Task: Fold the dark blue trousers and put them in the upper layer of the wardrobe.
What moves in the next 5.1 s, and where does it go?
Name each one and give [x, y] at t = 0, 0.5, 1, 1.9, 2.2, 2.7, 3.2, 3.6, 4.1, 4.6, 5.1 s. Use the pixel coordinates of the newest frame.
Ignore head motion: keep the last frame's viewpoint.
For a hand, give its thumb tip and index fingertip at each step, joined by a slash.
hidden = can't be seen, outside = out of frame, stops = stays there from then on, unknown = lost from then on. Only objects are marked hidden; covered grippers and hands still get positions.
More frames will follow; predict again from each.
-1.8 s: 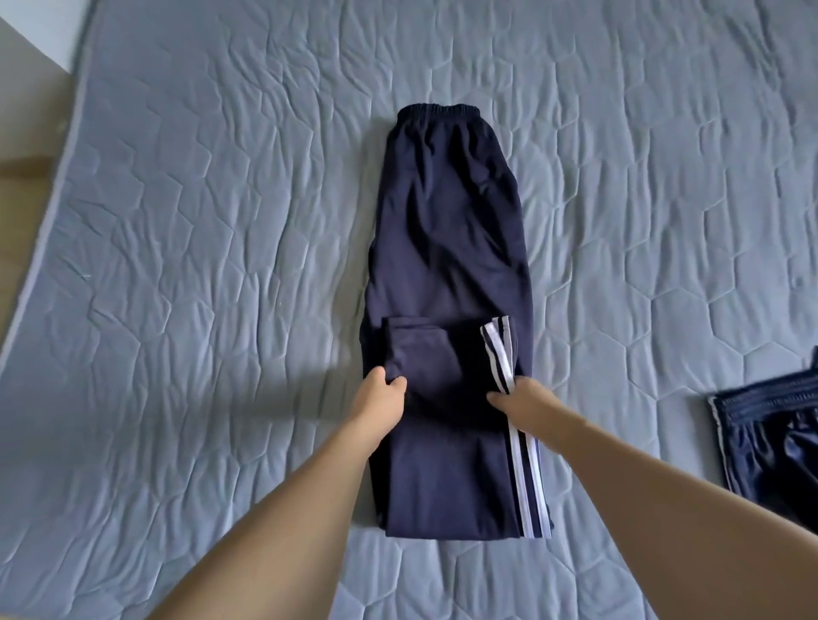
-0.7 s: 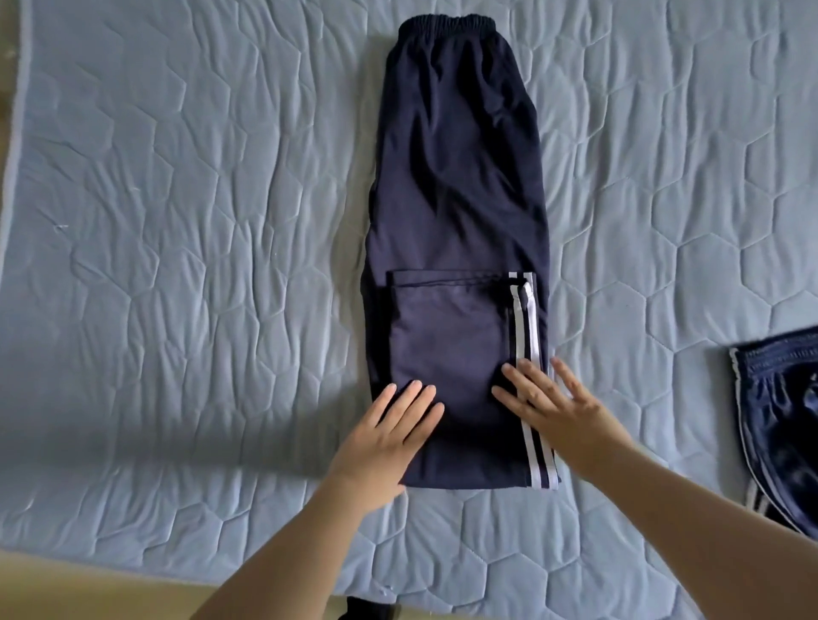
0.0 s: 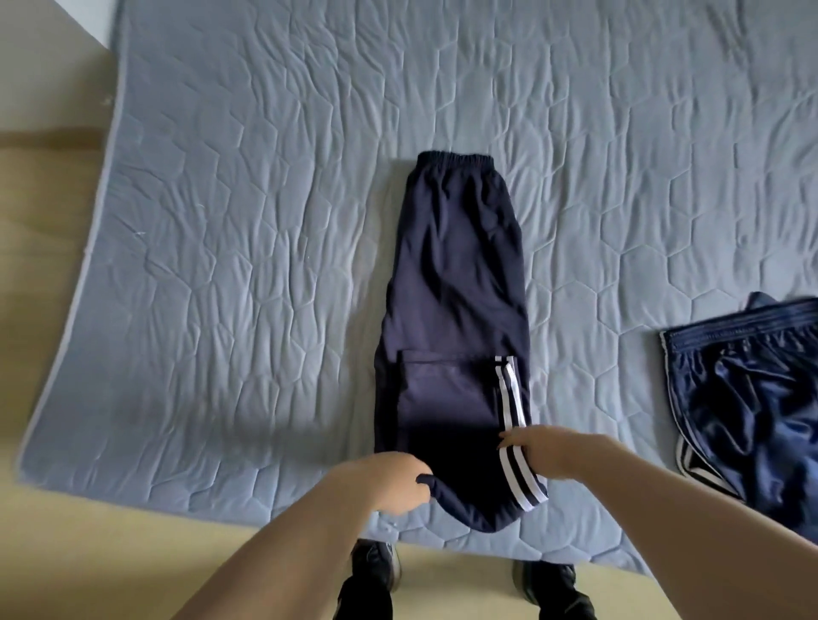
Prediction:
matte dark blue trousers with white stripes: [454, 345] [466, 360] [464, 331] [464, 330] [464, 323] [465, 321] [469, 319] [464, 317] [456, 321] [467, 321] [469, 327]
left hand: [417, 490]/[417, 502] [408, 345]/[414, 346] [422, 242]/[420, 216] [427, 225]/[412, 242] [433, 297]/[409, 306] [394, 369]/[399, 363] [437, 390]/[424, 397] [402, 376]/[386, 399] [374, 363]/[372, 375] [401, 288]/[389, 285] [437, 226]/[421, 238]
right hand: [531, 452]/[498, 451] [521, 384]/[514, 386] [494, 256]/[511, 269] [508, 230]/[518, 252] [499, 292]/[529, 304] [500, 363]/[515, 371] [510, 367]/[516, 380] [510, 362]/[519, 383] [517, 347]/[524, 371] [528, 301]/[531, 322] [488, 227]/[492, 251]

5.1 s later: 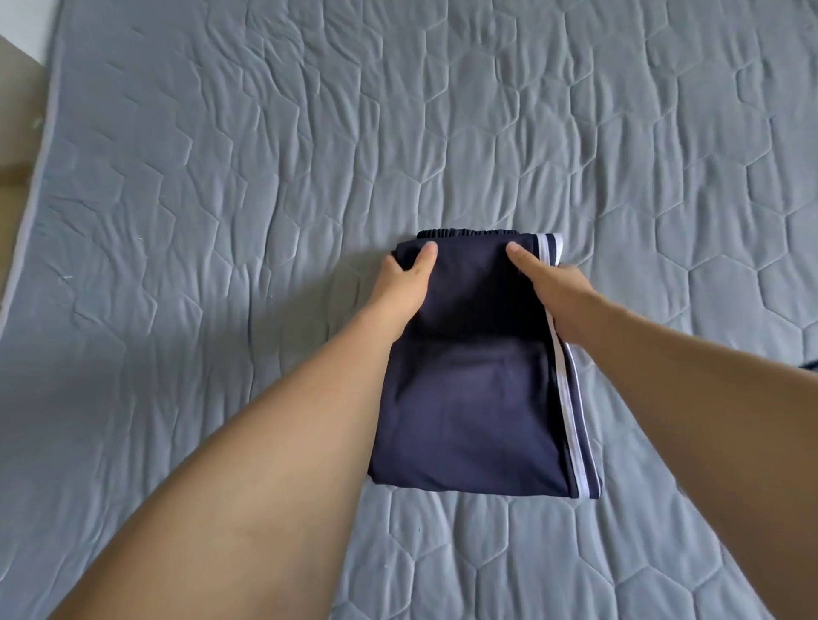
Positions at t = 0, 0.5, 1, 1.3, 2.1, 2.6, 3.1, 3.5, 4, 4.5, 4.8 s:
matte dark blue trousers with white stripes: [481, 367] [460, 365] hidden hidden hidden hidden hidden hidden hidden hidden hidden
left hand: [430, 243]/[413, 259] [406, 316]/[403, 290] unknown
right hand: [500, 241]/[506, 271] [505, 295]/[498, 259] unknown

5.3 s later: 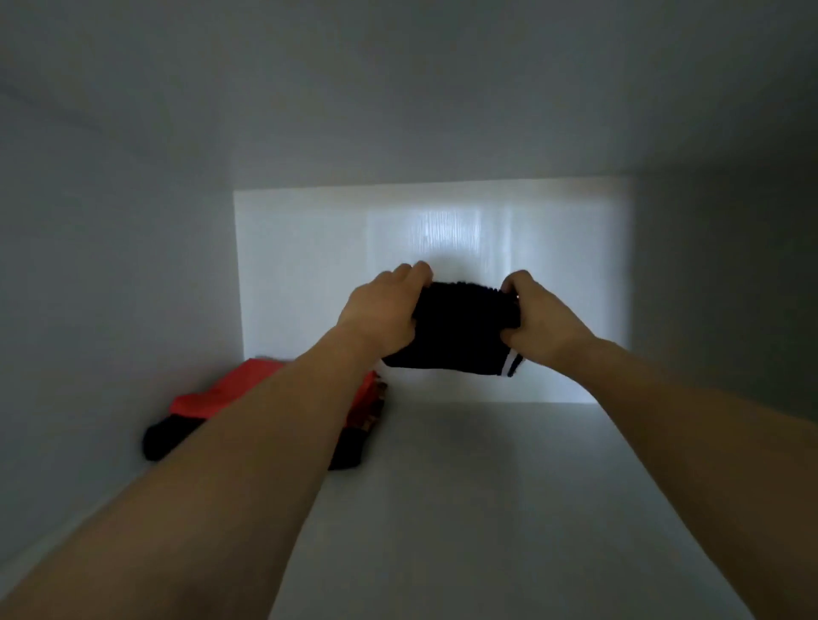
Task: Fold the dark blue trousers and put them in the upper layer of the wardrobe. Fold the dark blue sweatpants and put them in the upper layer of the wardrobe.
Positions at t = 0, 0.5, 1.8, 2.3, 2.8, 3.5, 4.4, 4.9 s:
matte dark blue trousers with white stripes: [455, 330] [449, 466] [354, 535] hidden hidden hidden hidden hidden
left hand: [407, 315]/[419, 284] [407, 498]/[428, 447] outside unknown
right hand: [504, 328]/[503, 298] [506, 506]/[497, 474] unknown

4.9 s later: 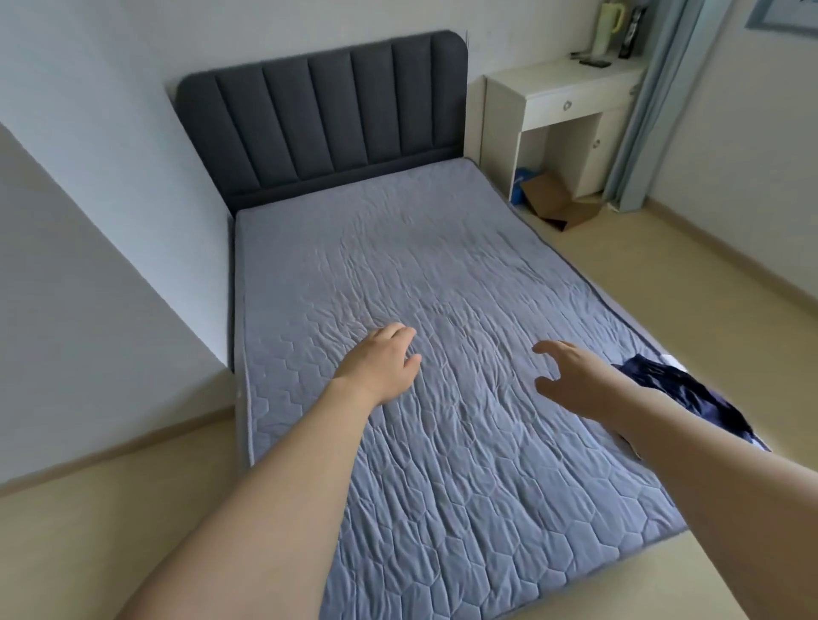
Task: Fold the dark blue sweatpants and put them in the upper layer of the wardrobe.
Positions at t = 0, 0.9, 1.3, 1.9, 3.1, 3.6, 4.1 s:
shiny dark blue sweatpants with white stripes: [690, 396] [690, 396] [690, 396] [677, 398] [585, 113] [640, 162] [529, 194]
left hand: [415, 349]/[412, 324] [610, 333]/[591, 328] [622, 372]/[605, 374] [596, 386]/[597, 385] [487, 82]/[452, 86] unknown
right hand: [533, 375]/[529, 341] [712, 316]/[689, 305] [675, 352]/[649, 341] [651, 364]/[643, 366] [580, 102]/[563, 92] [667, 56]/[662, 45] [539, 86]/[536, 92]

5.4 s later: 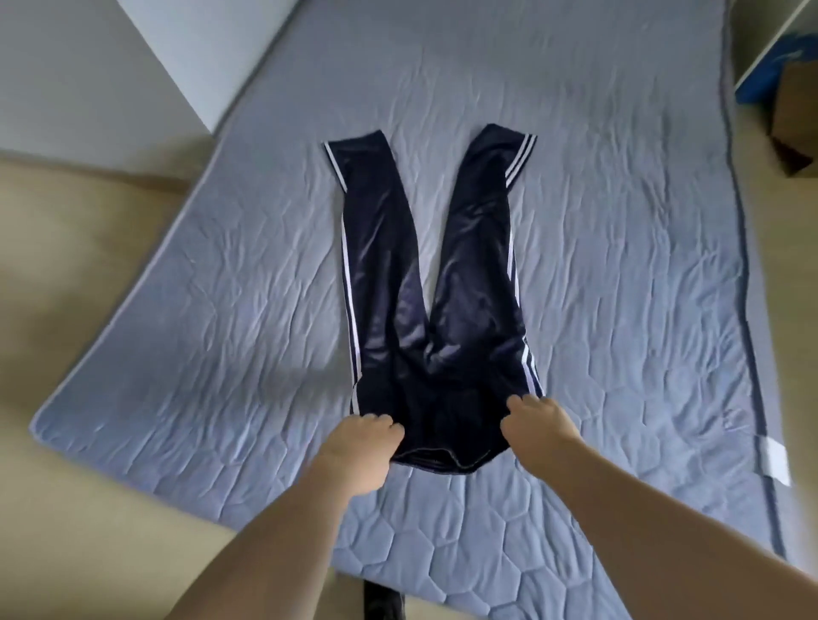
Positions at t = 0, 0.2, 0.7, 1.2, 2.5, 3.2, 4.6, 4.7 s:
shiny dark blue sweatpants with white stripes: [435, 345] [439, 374] [441, 397] [444, 397] [437, 398] [443, 390] [497, 437] [508, 434]
left hand: [373, 445]/[388, 432] [381, 515]/[402, 496] [397, 437]/[393, 421] [360, 384]/[346, 383] [338, 360]/[326, 371] [340, 373]/[342, 383] [493, 496]/[485, 500] [495, 450]/[481, 441]
right hand: [527, 433]/[510, 424] [531, 498]/[517, 488] [512, 436]/[519, 426] [537, 386]/[542, 382] [428, 376]/[442, 378] [376, 520]/[400, 501] [626, 575]/[629, 581] [667, 555]/[668, 545]

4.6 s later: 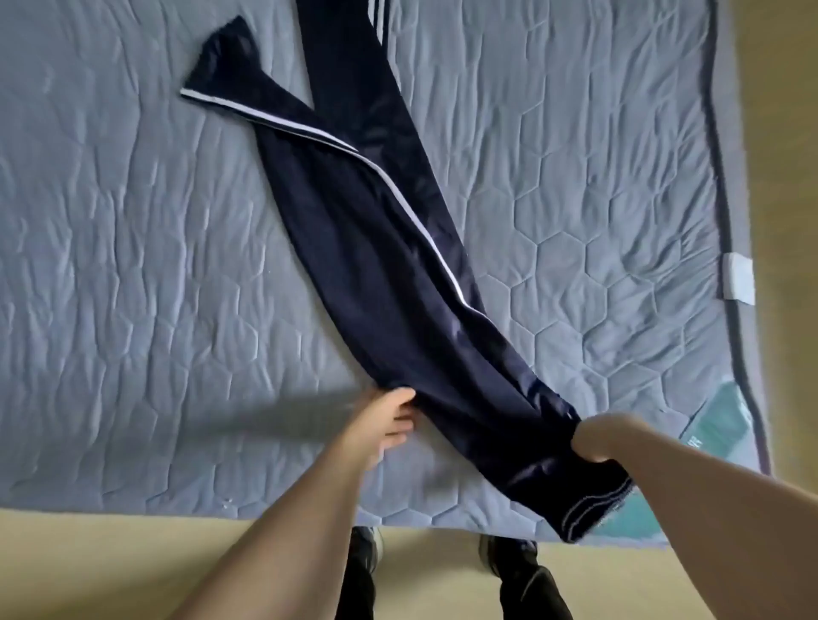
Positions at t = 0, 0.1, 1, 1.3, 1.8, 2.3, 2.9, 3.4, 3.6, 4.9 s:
shiny dark blue sweatpants with white stripes: [415, 320] [425, 312] [455, 352] [407, 330] [383, 278] [412, 273] [354, 276] [366, 317] [386, 316] [475, 306]
left hand: [416, 391]/[411, 396] [409, 337]/[394, 329] [388, 361]/[364, 365] [281, 225]/[280, 236] [297, 80]/[306, 66] [365, 86]/[341, 68] [119, 153]/[98, 175] [328, 238]/[324, 238] [331, 224]/[320, 228] [551, 234]/[527, 235]
right hand: [579, 443]/[584, 443] [627, 409]/[629, 395] [583, 366]/[586, 346] [401, 254]/[408, 234] [385, 169]/[392, 182] [407, 187]/[399, 203] [334, 219]/[331, 217] [417, 292]/[429, 276] [447, 286]/[469, 283] [670, 264]/[680, 287]

